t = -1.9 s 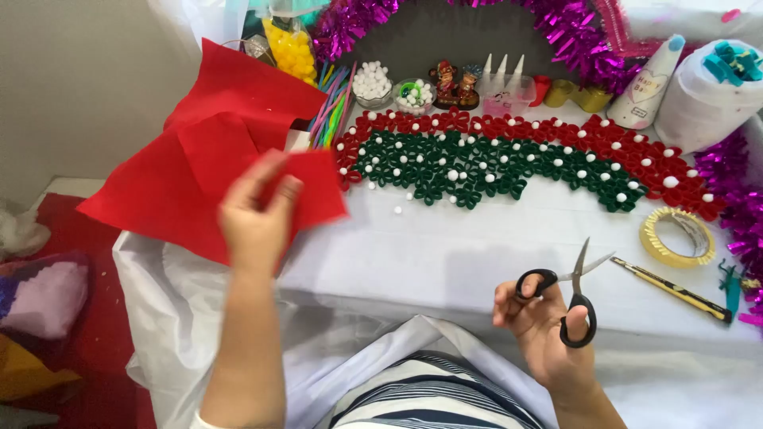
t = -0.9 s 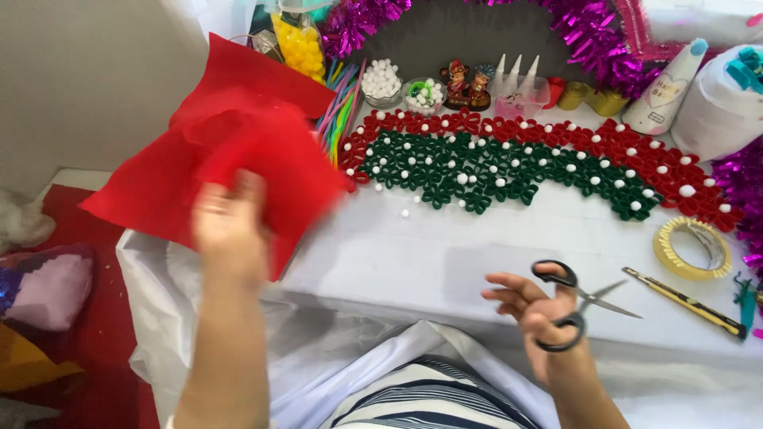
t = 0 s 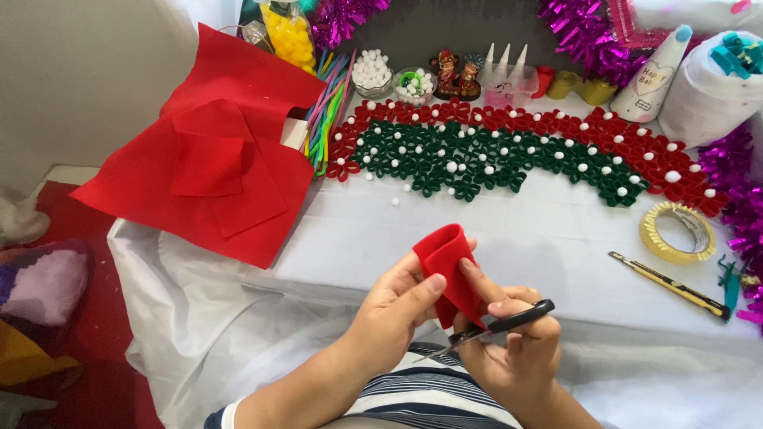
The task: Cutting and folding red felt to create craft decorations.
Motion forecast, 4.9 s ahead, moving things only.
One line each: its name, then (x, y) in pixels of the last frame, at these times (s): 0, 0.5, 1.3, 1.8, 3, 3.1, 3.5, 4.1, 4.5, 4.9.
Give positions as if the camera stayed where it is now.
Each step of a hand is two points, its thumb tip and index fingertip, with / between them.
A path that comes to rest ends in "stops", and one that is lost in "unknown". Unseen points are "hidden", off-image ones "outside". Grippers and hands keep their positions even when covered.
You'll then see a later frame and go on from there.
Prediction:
black-handled scissors: (483, 330) (538, 298) (580, 287) (539, 279) (542, 298) (542, 298) (576, 290) (587, 286) (597, 310) (607, 301)
folded red felt piece: (451, 274) (453, 307) (482, 314) (462, 287) (480, 289) (481, 286) (482, 295) (477, 310) (478, 283) (487, 297)
left hand: (439, 283)/(460, 244) (442, 295)/(453, 234) (447, 317)/(487, 313) (448, 308)/(463, 259) (446, 343)/(474, 286) (469, 330)/(479, 284) (457, 321)/(483, 286) (454, 320)/(487, 283) (474, 319)/(468, 254) (463, 313)/(469, 296)
right hand: (460, 315)/(503, 312) (482, 313)/(539, 271) (518, 295)/(578, 262) (494, 307)/(535, 260) (492, 335)/(528, 275) (492, 335)/(534, 278) (513, 305)/(568, 263) (525, 300)/(574, 261) (537, 297)/(596, 282) (538, 296)/(599, 267)

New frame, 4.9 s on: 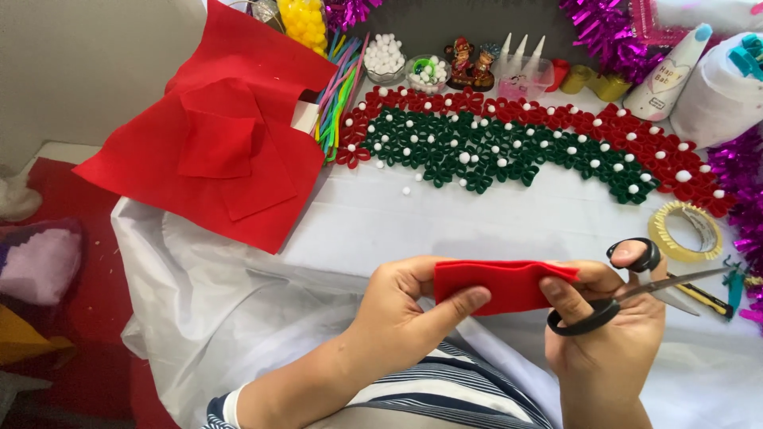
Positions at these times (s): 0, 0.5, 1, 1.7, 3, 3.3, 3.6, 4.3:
black-handled scissors: (625, 294) (629, 296) (620, 287) (634, 306) (611, 321) (607, 312) (553, 328) (522, 344)
folded red felt piece: (503, 287) (507, 288) (498, 290) (502, 291) (478, 272) (467, 261) (450, 245) (462, 248)
left hand: (479, 302)/(485, 286) (476, 296)/(481, 286) (468, 281)/(478, 275) (522, 360)/(499, 262) (493, 310)/(490, 247) (492, 298)/(482, 232) (482, 295)/(463, 209) (491, 296)/(480, 216)
right hand: (554, 288)/(617, 261) (561, 290)/(616, 264) (551, 299)/(598, 262) (559, 296)/(614, 274) (524, 307)/(593, 286) (524, 311)/(587, 283) (520, 380)/(500, 278) (482, 383)/(508, 366)

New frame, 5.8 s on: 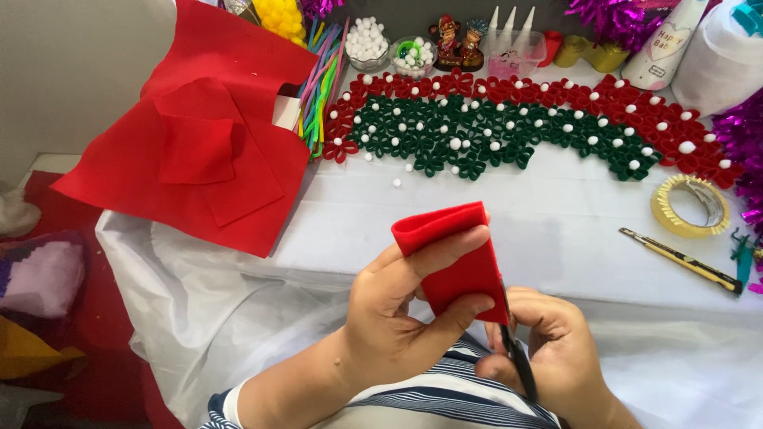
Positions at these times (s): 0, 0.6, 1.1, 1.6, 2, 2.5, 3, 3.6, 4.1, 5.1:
black-handled scissors: (510, 334) (527, 325) (553, 318) (545, 312) (539, 304) (550, 302) (574, 258) (539, 241) stops
folded red felt piece: (453, 265) (467, 272) (466, 272) (480, 274) (476, 273) (487, 280) (439, 262) (394, 259) (373, 329) (352, 269)
white satin cloth: (310, 312) (310, 312) (310, 312) (310, 312) (310, 312) (310, 312) (310, 312) (310, 312) (452, 324) (416, 426)
left hand: (477, 306)/(478, 236) (487, 309)/(496, 243) (487, 313)/(493, 241) (490, 312)/(510, 248) (489, 312)/(505, 249) (490, 320)/(515, 259) (460, 301)/(462, 234) (408, 289)/(412, 234) (366, 356)/(396, 323) (346, 288)/(375, 262)
right hand: (472, 376)/(503, 358) (480, 367)/(492, 343) (503, 358)/(519, 335) (487, 351)/(476, 308) (486, 348)/(491, 322) (486, 344)/(484, 300) (515, 291)/(537, 221) (539, 242)/(547, 232) (544, 335)/(525, 328) (598, 365)/(591, 337)

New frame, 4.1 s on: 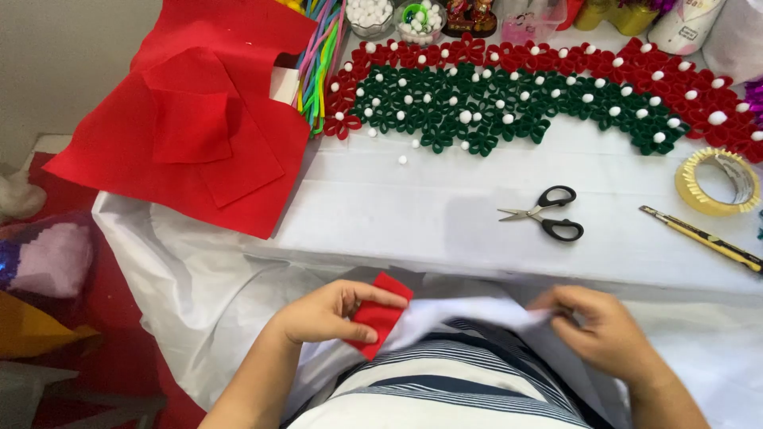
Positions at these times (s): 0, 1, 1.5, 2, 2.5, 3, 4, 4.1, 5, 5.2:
folded red felt piece: (378, 315) (354, 255) (475, 322) (495, 283) (519, 269) (454, 304) (495, 263) (495, 262) (492, 280) (492, 281)
white satin cloth: (459, 312) outside stops
left hand: (371, 342)/(402, 308) (348, 275)/(378, 248) (451, 338)/(504, 305) (463, 305)/(478, 282) (480, 310)/(429, 206) (443, 286)/(431, 267) (460, 295)/(416, 217) (456, 288)/(419, 217) (455, 305)/(475, 270) (465, 304)/(474, 266)
right hand: (556, 321)/(535, 314) (612, 354)/(606, 324) (514, 296)/(513, 282) (556, 250)/(561, 244) (553, 256)/(613, 246) (492, 331)/(455, 300) (496, 305)/(534, 223) (493, 305)/(531, 222) (501, 315)/(540, 244) (503, 307)/(538, 246)

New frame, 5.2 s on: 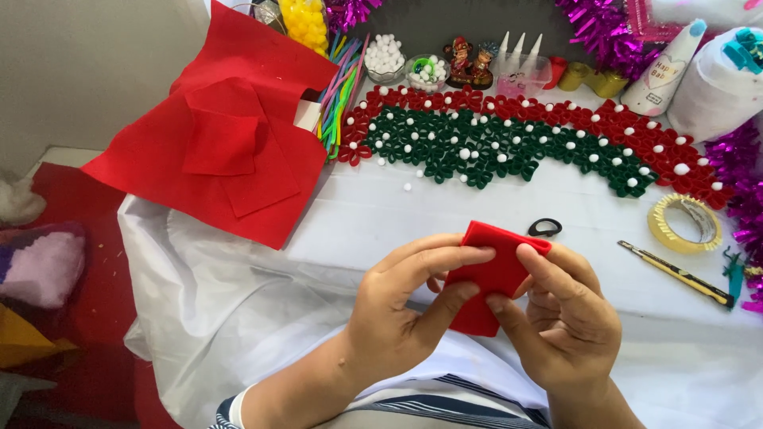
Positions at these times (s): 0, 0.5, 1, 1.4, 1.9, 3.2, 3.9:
black-handled scissors: (542, 230) (542, 230) (542, 230) (530, 243) (534, 245) (506, 326) (496, 349)
folded red felt piece: (491, 278) (489, 278) (476, 260) (436, 228) (422, 212) (457, 252) (431, 247)
left hand: (472, 291)/(481, 256) (468, 293)/(483, 255) (461, 286)/(470, 235) (424, 252)/(424, 198) (405, 224)/(421, 190) (446, 285)/(432, 223) (421, 281)/(403, 215)
right hand: (497, 308)/(527, 252) (494, 307)/(522, 245) (532, 315)/(597, 205) (547, 266)/(545, 246) (543, 269)/(563, 255) (586, 397)/(434, 283) (558, 398)/(445, 345)

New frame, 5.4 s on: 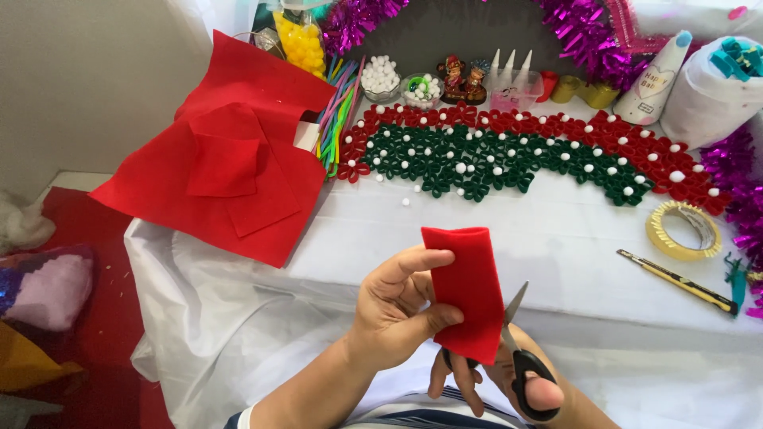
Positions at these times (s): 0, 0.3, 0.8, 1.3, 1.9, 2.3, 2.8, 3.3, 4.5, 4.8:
black-handled scissors: (508, 342) (504, 345) (516, 339) (517, 337) (527, 274) (561, 256) (567, 251) (570, 250) (475, 359) (545, 342)
folded red felt piece: (465, 293) (460, 295) (473, 303) (476, 306) (449, 264) (327, 214) (278, 182) (278, 182) (278, 182) hidden
small red felt piece: hidden hidden hidden hidden hidden hidden hidden (246, 177) (431, 233) (372, 168)
left hand: (456, 320)/(448, 261) (451, 322)/(443, 261) (457, 328)/(461, 277) (455, 331)/(466, 281) (436, 291)/(439, 236) (307, 210)/(284, 182) (271, 196)/(257, 184) (248, 181)/(245, 170) (419, 236)/(436, 230) (366, 172)/(371, 151)
right hand: (568, 394)/(448, 341) (551, 387)/(472, 388) (573, 382)/(462, 350) (569, 378)/(467, 359) (512, 294)/(515, 294) (551, 267)/(580, 278) (553, 258)/(585, 275) (556, 255)/(589, 278) (484, 370)/(472, 387) (617, 366)/(471, 372)

